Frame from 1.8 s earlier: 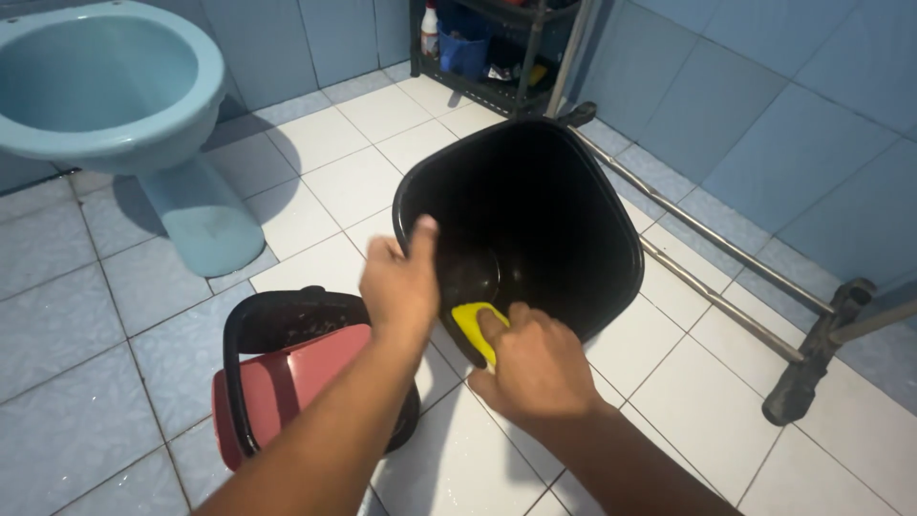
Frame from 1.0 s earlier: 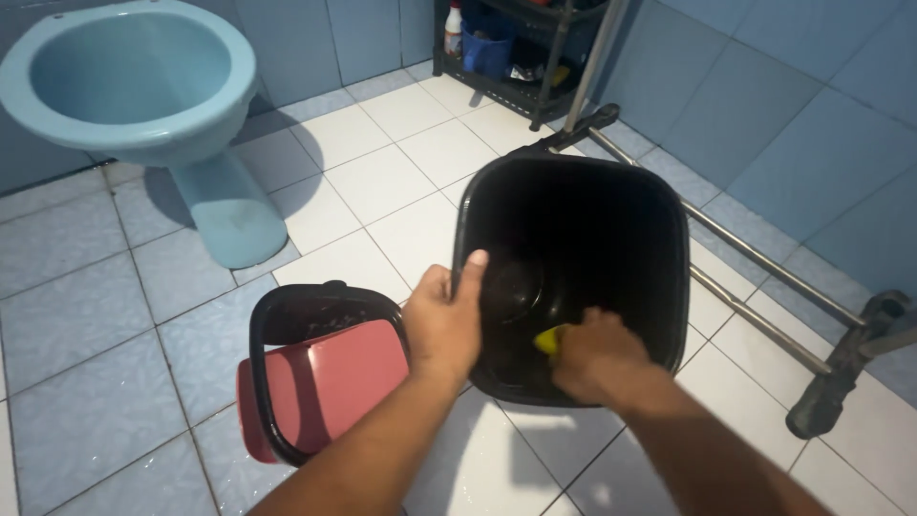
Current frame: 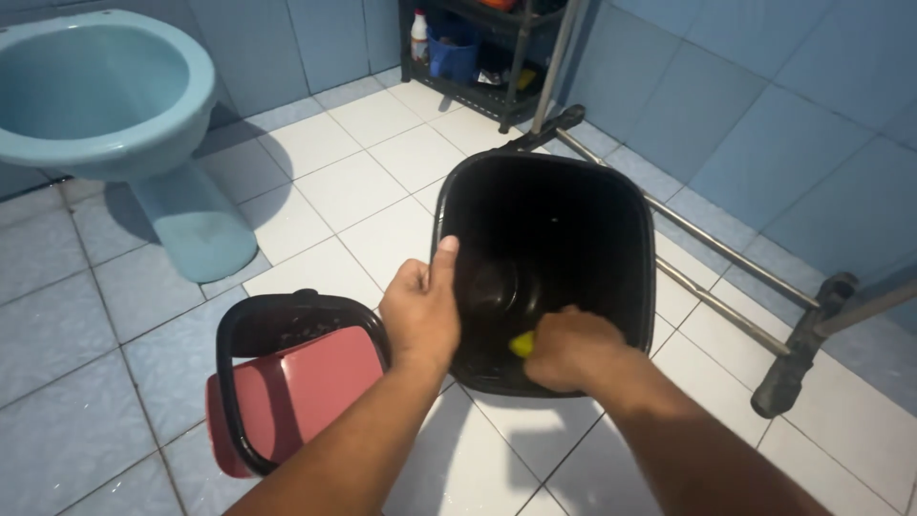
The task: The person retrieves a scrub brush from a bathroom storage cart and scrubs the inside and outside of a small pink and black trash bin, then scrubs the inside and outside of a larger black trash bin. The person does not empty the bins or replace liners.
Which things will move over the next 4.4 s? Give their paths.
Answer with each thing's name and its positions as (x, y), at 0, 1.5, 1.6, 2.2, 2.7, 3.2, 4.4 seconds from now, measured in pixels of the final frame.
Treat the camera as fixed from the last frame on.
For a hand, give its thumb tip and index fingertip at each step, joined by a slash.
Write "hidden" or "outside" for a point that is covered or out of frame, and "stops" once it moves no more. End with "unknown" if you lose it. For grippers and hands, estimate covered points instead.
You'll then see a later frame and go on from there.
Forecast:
large black trash bin: (545, 269) (536, 252) (539, 252) (560, 246) (550, 269) (556, 281) (518, 252)
yellow scrub brush: (524, 344) (525, 344) (520, 343) (511, 325) (502, 351) (561, 326) (515, 345)
left hand: (449, 243)/(427, 302) (432, 220)/(415, 275) (435, 223)/(416, 271) (467, 284)/(474, 305) (446, 254)/(442, 299) (459, 249)/(453, 289) (403, 234)/(409, 272)
right hand: (537, 359)/(554, 348) (535, 402)/(529, 322) (547, 392)/(523, 321) (499, 367)/(514, 297) (497, 347)/(501, 329) (576, 360)/(571, 331) (552, 364)/(532, 345)

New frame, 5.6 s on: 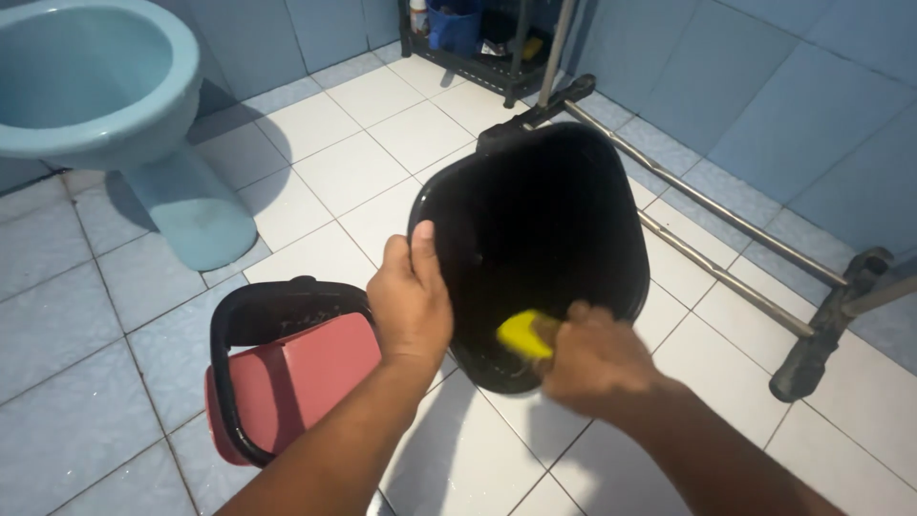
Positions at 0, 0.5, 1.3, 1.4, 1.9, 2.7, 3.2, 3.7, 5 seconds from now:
large black trash bin: (530, 254) (525, 239) (512, 242) (508, 246) (518, 242) (526, 241) (527, 233) (502, 246) (491, 238)
yellow scrub brush: (526, 334) (490, 325) (469, 339) (493, 338) (491, 334) (467, 322) (502, 324) (541, 310) (620, 253)
left hand: (427, 226)/(422, 267) (417, 245)/(428, 283) (394, 257)/(412, 281) (387, 255)/(408, 281) (400, 253)/(416, 279) (406, 246)/(422, 276) (407, 241)/(421, 267) (373, 232)/(392, 266) (390, 216)/(370, 226)
right hand: (537, 366)/(542, 330) (483, 345)/(504, 321) (461, 340)/(468, 319) (499, 366)/(507, 328) (493, 366)/(507, 330) (469, 316)/(471, 320) (517, 359)/(526, 330) (551, 363)/(542, 302) (608, 281)/(643, 240)

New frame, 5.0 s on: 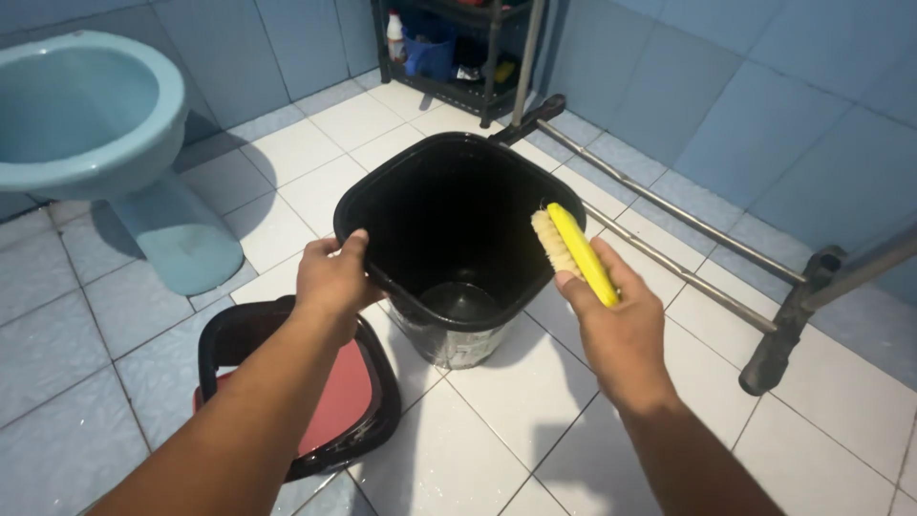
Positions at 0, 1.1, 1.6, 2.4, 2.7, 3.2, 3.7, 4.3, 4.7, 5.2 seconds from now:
large black trash bin: (458, 247) (485, 233) (485, 233) (475, 227) (457, 218) (460, 222) (451, 217) (454, 222) (456, 215) (470, 210)
yellow scrub brush: (573, 254) (669, 322) (669, 301) (552, 280) (560, 259) (562, 241) (487, 285) (537, 249) (532, 250) (524, 256)
left hand: (361, 231)/(344, 242) (619, 313)/(616, 284) (636, 300)/(627, 244) (453, 310)/(478, 275) (437, 296)/(453, 276) (439, 293)/(454, 277) (428, 284)/(381, 210) (415, 257)/(351, 239) (414, 255)/(353, 235) (412, 247)/(358, 237)
right hand: (562, 280)/(595, 241) (704, 326)/(656, 318) (700, 315)/(653, 305) (546, 325)/(550, 274) (558, 296)/(562, 252) (560, 275)/(560, 233) (481, 323)/(492, 275) (523, 283)/(548, 242) (518, 293)/(533, 250) (502, 298)/(522, 247)

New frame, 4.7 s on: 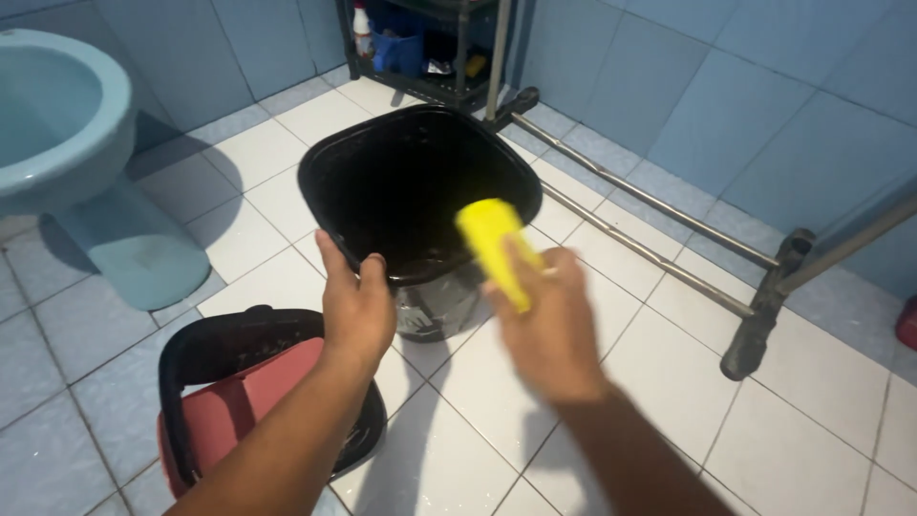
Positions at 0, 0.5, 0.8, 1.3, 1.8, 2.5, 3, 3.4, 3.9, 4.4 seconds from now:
yellow scrub brush: (497, 248) (488, 255) (499, 258) (518, 254) (488, 262) (477, 272) (456, 273) (515, 262) (505, 260) (549, 251)
left hand: (378, 259)/(315, 241) (375, 251)/(320, 243) (401, 244)/(335, 273) (373, 255)/(382, 269) (379, 257)/(365, 266) (375, 259)/(331, 237) (411, 260)/(410, 295) (374, 253)/(374, 275) (386, 263)/(377, 274) (466, 238)/(426, 220)
right hand: (485, 294)/(498, 248) (468, 300)/(486, 246) (486, 303)/(511, 251) (515, 297)/(524, 244) (482, 310)/(490, 257) (466, 320)/(479, 267) (452, 326)/(463, 265) (509, 306)/(525, 253) (502, 309)/(511, 252) (557, 268)/(571, 232)

